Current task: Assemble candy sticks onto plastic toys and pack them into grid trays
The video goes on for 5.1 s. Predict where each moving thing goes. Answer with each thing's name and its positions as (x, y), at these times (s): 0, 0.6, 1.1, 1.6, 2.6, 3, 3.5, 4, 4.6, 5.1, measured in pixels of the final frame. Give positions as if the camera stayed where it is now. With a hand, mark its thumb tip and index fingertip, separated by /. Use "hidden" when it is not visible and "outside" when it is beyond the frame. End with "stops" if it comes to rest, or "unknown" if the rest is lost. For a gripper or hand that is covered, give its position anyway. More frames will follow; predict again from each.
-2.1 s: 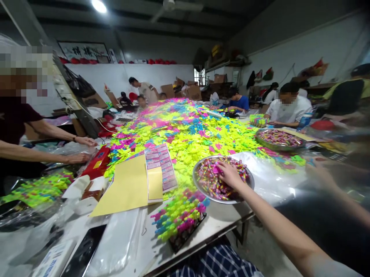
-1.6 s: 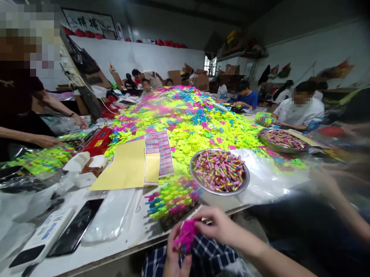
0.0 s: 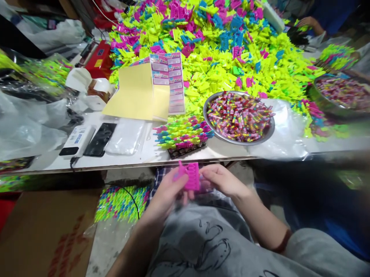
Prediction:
pink plastic toy: (190, 175) (192, 175) (185, 175) (185, 187) (183, 185) (185, 187) (184, 189) (181, 185) (172, 190) (187, 163)
candy stick with red cap: (204, 166) (202, 177) (195, 179) (194, 183) (192, 190) (199, 192) (196, 191) (191, 187) (183, 191) hidden
left hand: (190, 174)/(193, 173) (193, 173)/(194, 175) (189, 177)/(184, 164) (184, 191)/(188, 177) (188, 195)/(187, 189) (190, 195)/(190, 181) (190, 195)/(189, 184) (183, 189)/(180, 172) (169, 176)/(173, 173) (171, 170)/(172, 160)
right hand: (203, 172)/(196, 181) (203, 178)/(196, 181) (196, 181)/(191, 182) (193, 189)/(192, 197) (192, 192)/(190, 195) (193, 195)/(189, 193) (194, 195)/(191, 200) (188, 190)/(183, 190) (181, 196)/(180, 191) (195, 171)/(192, 170)

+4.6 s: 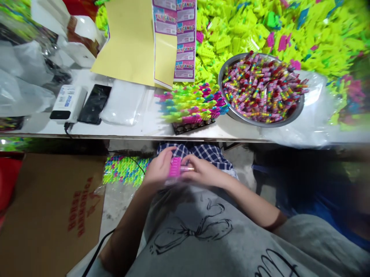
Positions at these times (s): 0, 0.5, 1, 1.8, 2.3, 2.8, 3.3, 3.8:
pink plastic toy: (175, 167) (193, 140) (195, 136) (192, 135) (190, 131) hidden hidden hidden
black grid tray of toys: (191, 108) (191, 108) (189, 114) (187, 113) (186, 113) (184, 104) stops
left hand: (172, 152)/(176, 149) (174, 146)/(175, 136) (179, 151)/(180, 138) (177, 153)/(180, 140) (177, 152)/(180, 141) (175, 151)/(179, 140) (170, 143)/(170, 133) (166, 162)/(169, 152)
right hand: (184, 173)/(183, 168) (201, 150)/(197, 148) (196, 142)/(197, 143) (187, 138)/(185, 138) (186, 137)/(183, 136) (186, 136)/(182, 137) (192, 139)/(188, 140) (242, 78)/(234, 79)

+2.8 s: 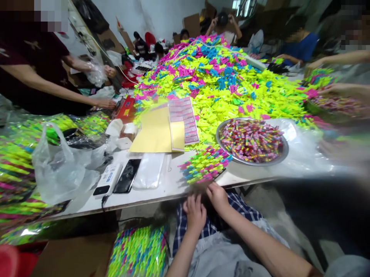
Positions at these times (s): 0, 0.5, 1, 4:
left hand: (199, 204)/(201, 191) (194, 196)/(192, 187) (192, 221)/(193, 208) unknown
right hand: (207, 186)/(204, 188) (214, 188)/(211, 190) (235, 135)/(230, 136) (231, 204)/(234, 199)

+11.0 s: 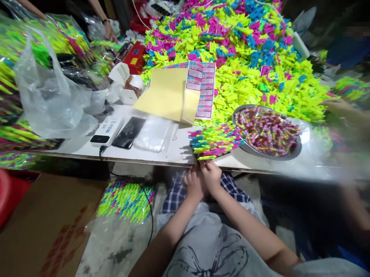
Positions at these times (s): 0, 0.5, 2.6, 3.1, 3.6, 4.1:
clear plastic bag: (154, 135) (154, 135) (151, 136) (152, 128) (158, 134) (210, 182)
left hand: (203, 179)/(200, 167) (202, 178)/(200, 167) (156, 140)/(154, 137) (153, 108)/(154, 112) (207, 111)/(192, 113) (172, 188)/(153, 175)

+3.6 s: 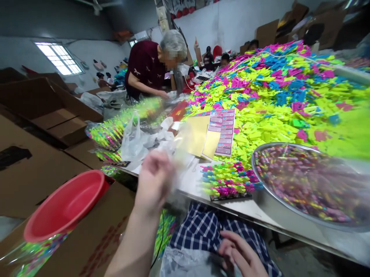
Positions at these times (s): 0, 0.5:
clear plastic bag: (178, 165) (227, 226)
left hand: (171, 163)/(165, 163) (177, 213)/(169, 198)
right hand: (231, 248)/(219, 235) (244, 230)/(228, 215)

